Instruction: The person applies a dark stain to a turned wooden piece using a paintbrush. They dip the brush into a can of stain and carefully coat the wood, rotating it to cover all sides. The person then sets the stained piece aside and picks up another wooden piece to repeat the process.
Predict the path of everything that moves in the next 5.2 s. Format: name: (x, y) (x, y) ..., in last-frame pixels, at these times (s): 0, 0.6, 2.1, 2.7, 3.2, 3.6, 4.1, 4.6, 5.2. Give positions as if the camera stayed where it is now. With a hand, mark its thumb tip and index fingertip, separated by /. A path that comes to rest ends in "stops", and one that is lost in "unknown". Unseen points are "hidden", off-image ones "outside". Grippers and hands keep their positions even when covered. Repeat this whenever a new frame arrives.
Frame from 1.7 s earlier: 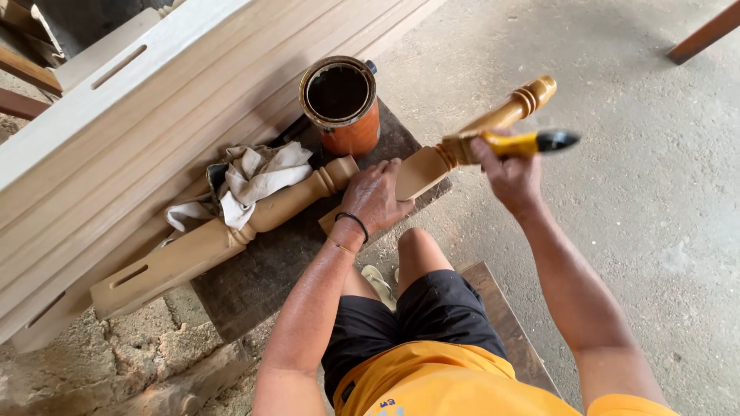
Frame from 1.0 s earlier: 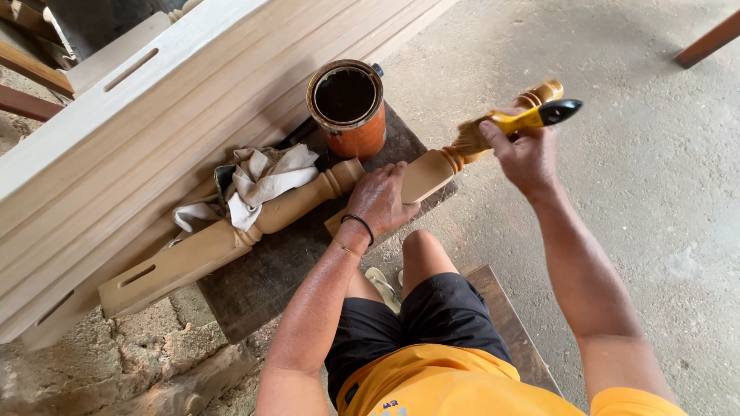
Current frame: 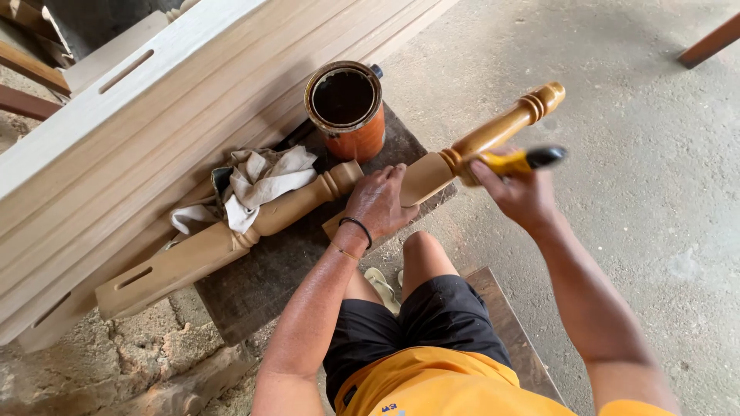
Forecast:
yellow-handled paintbrush: (509, 164) (523, 172) (636, 140) (640, 169) (556, 160) (534, 162) (469, 180) (592, 122) (618, 156)
turned wooden leg: (449, 162) (449, 161) (434, 187) (434, 186) (429, 182) stops
left hand: (421, 208)/(403, 173) (414, 208)/(403, 170) (399, 233)/(384, 188) (396, 216)/(387, 194) (406, 230)/(393, 183) (404, 228)/(391, 185) (404, 229)/(392, 184) (406, 227)/(393, 188) (401, 218)/(385, 178)
right hand: (469, 164)/(478, 160) (489, 167)/(499, 157) (600, 124)/(610, 119) (608, 153)/(614, 151) (530, 147)/(544, 136) (499, 159)/(508, 152) (451, 185)/(451, 167) (562, 115)/(563, 111) (589, 142)/(597, 137)

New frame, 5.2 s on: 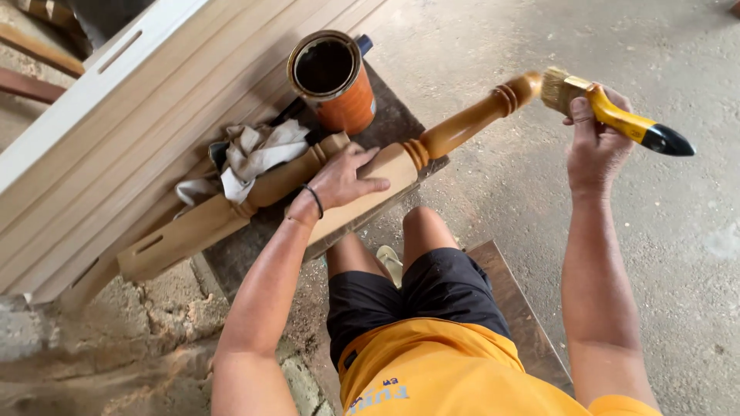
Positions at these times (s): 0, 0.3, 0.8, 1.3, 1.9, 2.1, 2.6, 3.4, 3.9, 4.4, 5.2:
yellow-handled paintbrush: (613, 113) (543, 126) (528, 124) (539, 128) (570, 92) (618, 77) (669, 55) (644, 9) (656, 34) (611, 70) (489, 132)
turned wooden leg: (414, 154) (406, 146) (415, 141) (444, 133) (443, 130) (443, 127) (444, 128) (424, 146) stops
left hand: (388, 186)/(375, 148) (392, 193)/(368, 140) (397, 183)/(377, 141) (423, 168)/(408, 132) (420, 164)/(405, 130) (424, 162)/(410, 130) (422, 160)/(409, 131) (397, 188)/(393, 142) (396, 189)/(396, 141) (392, 184)/(386, 138) (395, 185)/(387, 142)
right hand: (582, 99)/(590, 93) (514, 110)/(526, 104) (505, 113)/(513, 106) (507, 113)/(517, 106) (541, 84)/(548, 81) (594, 58)/(609, 50) (638, 32)/(649, 24) (603, 5)/outside (613, 30)/(624, 19) (577, 60)/(590, 45) (450, 135)/(458, 123)

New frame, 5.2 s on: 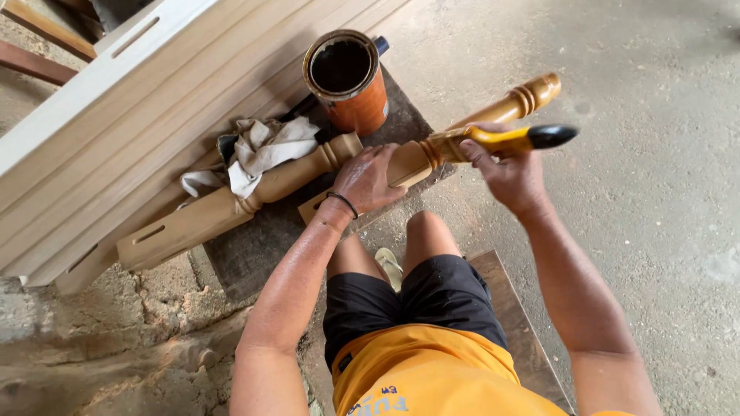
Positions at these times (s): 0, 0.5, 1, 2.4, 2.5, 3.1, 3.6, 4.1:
yellow-handled paintbrush: (503, 142) (637, 142) (661, 175) (649, 180) (651, 182) (645, 180) (602, 172) (619, 185)
turned wooden leg: (430, 153) (429, 154) (416, 165) (417, 142) (426, 134) (378, 145) (335, 203) (374, 180)
left hand: (403, 190)/(397, 146) (351, 226)/(332, 188) (320, 236)/(293, 198) (311, 210)/(320, 201) (318, 211)/(328, 201) (262, 251)/(269, 228) (233, 275)/(226, 261) (272, 251)/(261, 231)
right hand: (463, 143)/(472, 132) (602, 128)/(613, 122) (629, 156)/(636, 154) (630, 163)/(631, 164) (631, 168)/(634, 166) (673, 185)/(666, 186) (632, 177)/(628, 170) (631, 181)/(631, 184)

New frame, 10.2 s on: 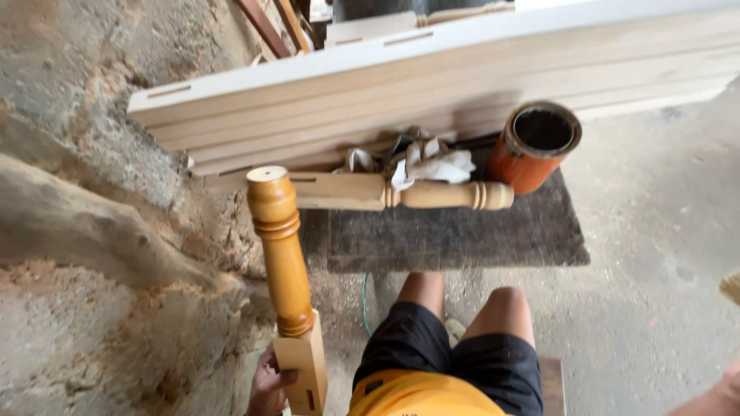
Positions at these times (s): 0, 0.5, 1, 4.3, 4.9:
yellow-handled paintbrush: hidden hidden (728, 247) (612, 217) (650, 181)
turned wooden leg: (294, 312) (315, 259) (307, 210) outside outside
left hand: (295, 373)/(292, 343) (309, 323)/(302, 294) (300, 278)/(307, 258) (448, 42)/(445, 22) (494, 1)/outside

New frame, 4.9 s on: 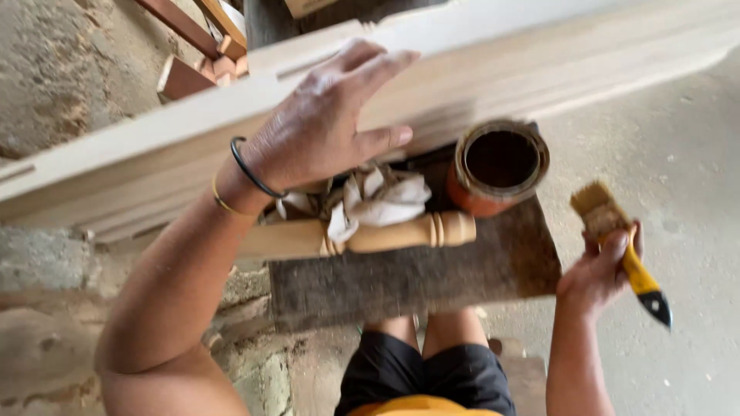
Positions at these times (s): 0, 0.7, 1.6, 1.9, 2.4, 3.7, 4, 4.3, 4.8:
yellow-handled paintbrush: (622, 248) (621, 204) (559, 232) (595, 262) (630, 284) hidden hidden hidden (697, 330)
turned wooden leg: (335, 237) (335, 237) (335, 237) (335, 237) (335, 237) (335, 237) (342, 260) (379, 285) (485, 286)
orange can of stain: (497, 169) (489, 197) (509, 223) (513, 229) (522, 231) (472, 198) stops
left hand: (412, 136)/(414, 51) (508, 232)/(465, 147) (526, 267)/(512, 203) (536, 270)/(531, 216) (537, 274)/(550, 225) (318, 270)/(303, 249) (283, 290)/(285, 254) (326, 318)/(313, 264) (427, 318)/(416, 280)
right hand: (623, 237)/(641, 227) (567, 198)/(583, 177) (544, 253)/(522, 230) (576, 281)/(556, 265) (615, 303)/(598, 296) unknown

